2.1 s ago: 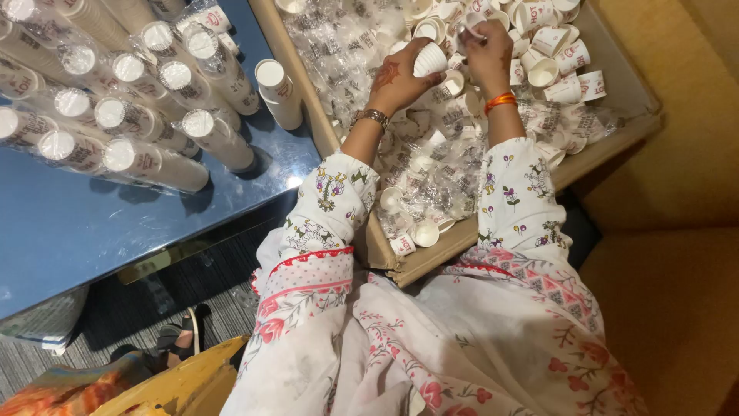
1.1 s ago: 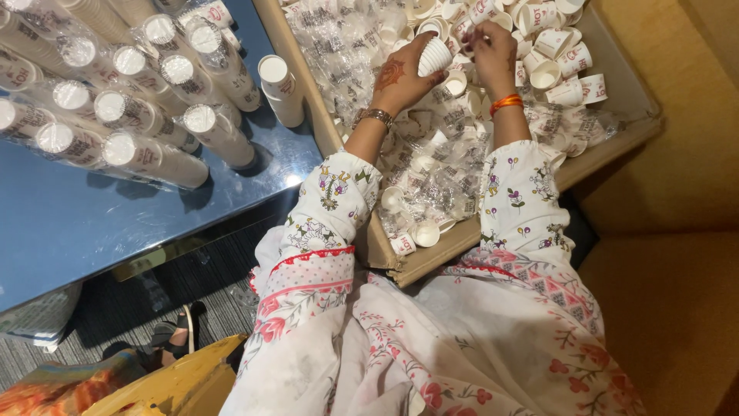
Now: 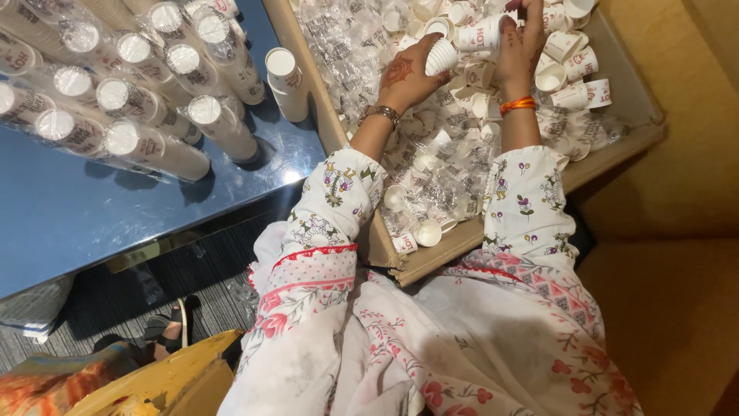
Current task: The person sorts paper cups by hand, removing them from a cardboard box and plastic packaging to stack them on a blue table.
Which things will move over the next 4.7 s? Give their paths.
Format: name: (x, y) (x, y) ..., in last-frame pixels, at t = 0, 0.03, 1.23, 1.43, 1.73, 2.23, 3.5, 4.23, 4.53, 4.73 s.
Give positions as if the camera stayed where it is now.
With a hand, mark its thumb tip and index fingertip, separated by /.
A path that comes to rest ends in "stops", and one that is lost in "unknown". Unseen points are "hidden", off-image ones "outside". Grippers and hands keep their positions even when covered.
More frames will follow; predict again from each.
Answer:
stack of white paper cups: (440, 55) (441, 56) (442, 54) (410, 56) (418, 59) (430, 64) (448, 61) (465, 37) stops
left hand: (449, 77)/(439, 34) (449, 77)/(439, 34) (452, 80)/(442, 25) (459, 78)/(457, 71) (402, 55)/(392, 36) (448, 103)/(446, 56) (450, 85)/(446, 32) (459, 73)/(456, 10) stops
right hand: (501, 21)/(506, 10) (505, 20)/(507, 9) (455, 31)/(452, 15) (410, 56)/(408, 51) (417, 121)/(411, 119) (445, 55)/(441, 48) (490, 18)/outside outside (475, 14)/(472, 1) (473, 16)/outside

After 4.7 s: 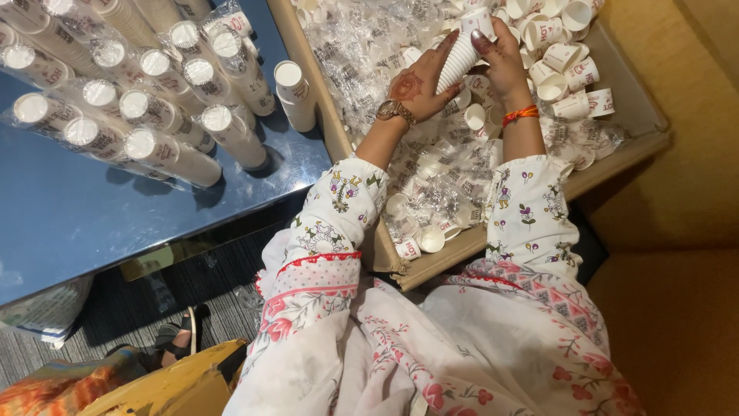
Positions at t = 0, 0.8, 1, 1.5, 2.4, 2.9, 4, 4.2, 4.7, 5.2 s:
stack of white paper cups: (463, 53) (464, 54) (462, 61) (434, 56) (454, 74) (453, 87) (452, 88) (468, 48) (460, 36) (448, 26)
left hand: (463, 86)/(455, 28) (459, 85)/(449, 36) (464, 88)/(455, 39) (427, 33)/(453, 21) (460, 54)/(470, 73) (466, 67)/(466, 81) (453, 57)/(453, 52) (432, 31)/(454, 26) (475, 85)/(452, 32) (466, 71)/(437, 31)
right hand: (476, 33)/(473, 18) (504, 37)/(488, 5) (499, 29)/(471, 20) (472, 97)/(480, 74) (508, 25)/(502, 15) (495, 42)/(489, 32) (468, 44)/(458, 53) (493, 28)/(475, 38) (465, 46)/(452, 43) (470, 104)/(476, 83)

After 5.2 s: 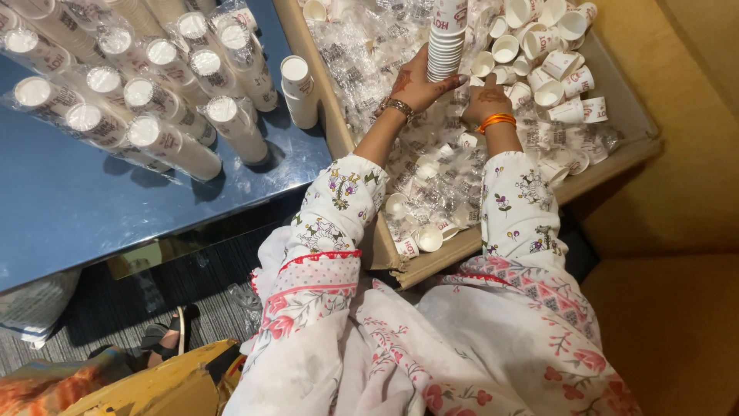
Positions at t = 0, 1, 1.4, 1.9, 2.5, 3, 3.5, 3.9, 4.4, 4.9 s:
stack of white paper cups: (447, 38) (462, 76) (451, 45) (439, 42) (452, 50) (470, 74) (451, 48) (294, 160) (273, 177) (246, 230)
clear plastic sleeve: hidden hidden hidden hidden hidden hidden hidden hidden (465, 70) (368, 117)
white printed paper cup: hidden (481, 115) (489, 100) (500, 78) (517, 44) (496, 58) hidden hidden hidden hidden
left hand: (464, 82)/(437, 42) (431, 113)/(434, 80) (446, 84)/(432, 66) (455, 76)/(433, 45) (451, 90)/(436, 61) (443, 121)/(439, 82) (451, 102)/(441, 50) (318, 172)/(302, 142) (317, 170)/(287, 142) (294, 189)/(249, 156)
right hand: (466, 114)/(472, 94) (498, 34)/(473, 41) (468, 102)/(478, 98) (480, 133)/(485, 125) (533, 30)/(514, 25) (517, 33)/(499, 38) (462, 77)/(457, 80) (456, 123)/(449, 108) (485, 79)/(474, 50) (417, 126)/(422, 120)

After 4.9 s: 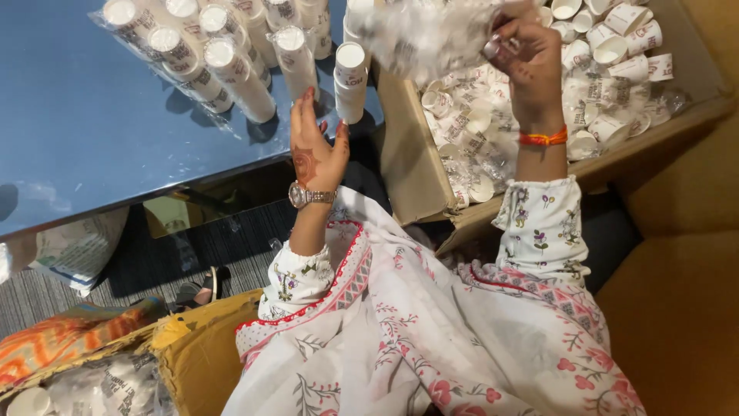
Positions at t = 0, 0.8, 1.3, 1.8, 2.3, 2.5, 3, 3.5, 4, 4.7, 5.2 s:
stack of white paper cups: (350, 82) (350, 82) (350, 82) (335, 68) (332, 73) (335, 83) (351, 139) (346, 136) (350, 118) (253, 60) (215, 31)
clear plastic sleeve: (433, 37) (358, 116) (331, 78) (332, 62) (334, 70) (335, 81) (345, 132) (341, 131) (348, 117) (253, 61) (215, 31)
bunch of wrapped cup stacks: (219, 46) (219, 46) (219, 46) (219, 46) (219, 46) (219, 46) (219, 46) (219, 46) (219, 46) (201, 40) (167, 20)
left hand: (344, 126)/(305, 88) (333, 88)/(338, 79) (345, 69)/(326, 62) (321, 90)/(316, 94) (315, 91)/(312, 93) (313, 90)/(314, 89) (294, 79)/(297, 77) (289, 91)/(271, 87) (333, 121)/(316, 70) (286, 91)/(235, 73) (265, 77)/(179, 67)
right hand: (484, 44)/(488, 40) (378, 56)/(368, 58) (362, 41)/(359, 46) (358, 73)/(349, 67) (345, 88)/(338, 72) (340, 84)/(336, 74) (326, 69)/(323, 51) (306, 102)/(306, 85) (321, 68)/(324, 84) (323, 107)/(323, 92) (329, 117)/(327, 105)

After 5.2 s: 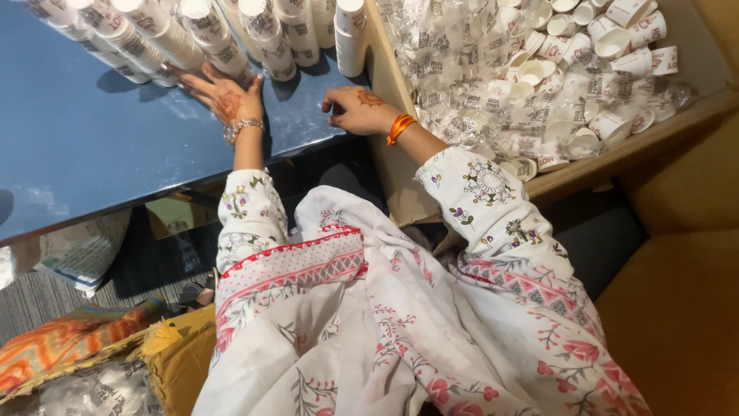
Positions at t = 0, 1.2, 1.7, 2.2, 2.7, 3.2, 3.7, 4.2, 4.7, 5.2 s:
stack of white paper cups: (215, 40) (241, 58) stops
stack of white paper cups: (351, 35) (351, 35) (351, 35) (346, 66) (345, 68) (345, 68) (352, 68) (372, 56) stops
clear plastic sleeve: (215, 40) (241, 58) stops
clear plastic sleeve: hidden hidden hidden hidden hidden hidden (422, 59) (421, 68) (434, 81) (434, 98)
bunch of wrapped cup stacks: (167, 29) (159, 25) (181, 47) stops
white printed paper cup: hidden hidden hidden hidden (488, 62) (402, 60) (343, 40) (359, 39) stops
left hand: (267, 83)/(181, 75) (292, 46)/(288, 29) (338, 87)/(324, 28) (358, 101)/(342, 55) (340, 105)/(316, 53) (405, 80)/(380, 38) (352, 42)/(320, 11) (371, 62)/(343, 15) (410, 57)/(406, 40) (399, 62)/(392, 56)
right hand: (330, 122)/(328, 111) (337, 141)/(335, 135) (450, 3)/(440, 6) (487, 104)/(490, 79) (495, 48)/(501, 40) (399, 66)/(375, 30) outside/(449, 5) (411, 64)/(418, 51) (425, 60)/(423, 39) (429, 72)/(402, 14)

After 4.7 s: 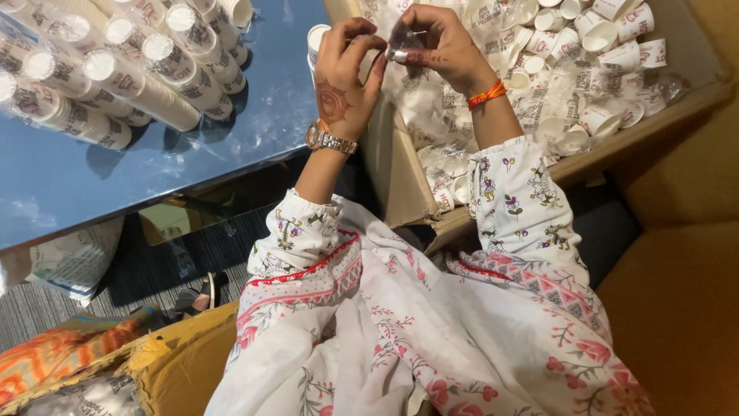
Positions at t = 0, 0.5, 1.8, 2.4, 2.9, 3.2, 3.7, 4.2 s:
stack of white paper cups: (319, 49) (319, 49) (319, 49) (319, 49) (319, 49) (319, 49) (328, 68) (313, 56)
clear plastic sleeve: (413, 79) (413, 96) (394, 86) (297, 53) (339, 44) (313, 17) (318, 59) (308, 48)
white printed paper cup: (319, 38) (319, 38) (319, 38) (319, 38) (319, 38) (319, 38) (326, 45) (303, 24)
left hand: (387, 55)/(382, 38) (376, 60)/(368, 54) (329, 50)/(311, 49) (319, 58)/(303, 46) (321, 23)/(302, 16) (309, 42)/(300, 30) (312, 81)/(304, 73) (310, 87)/(313, 94)
right hand: (402, 57)/(400, 36) (406, 69)/(378, 11) (361, 53)/(357, 15) (356, 67)/(350, 28) (365, 58)/(348, 44) (360, 55)/(351, 46) (354, 89)/(360, 95) (352, 93)/(350, 94)

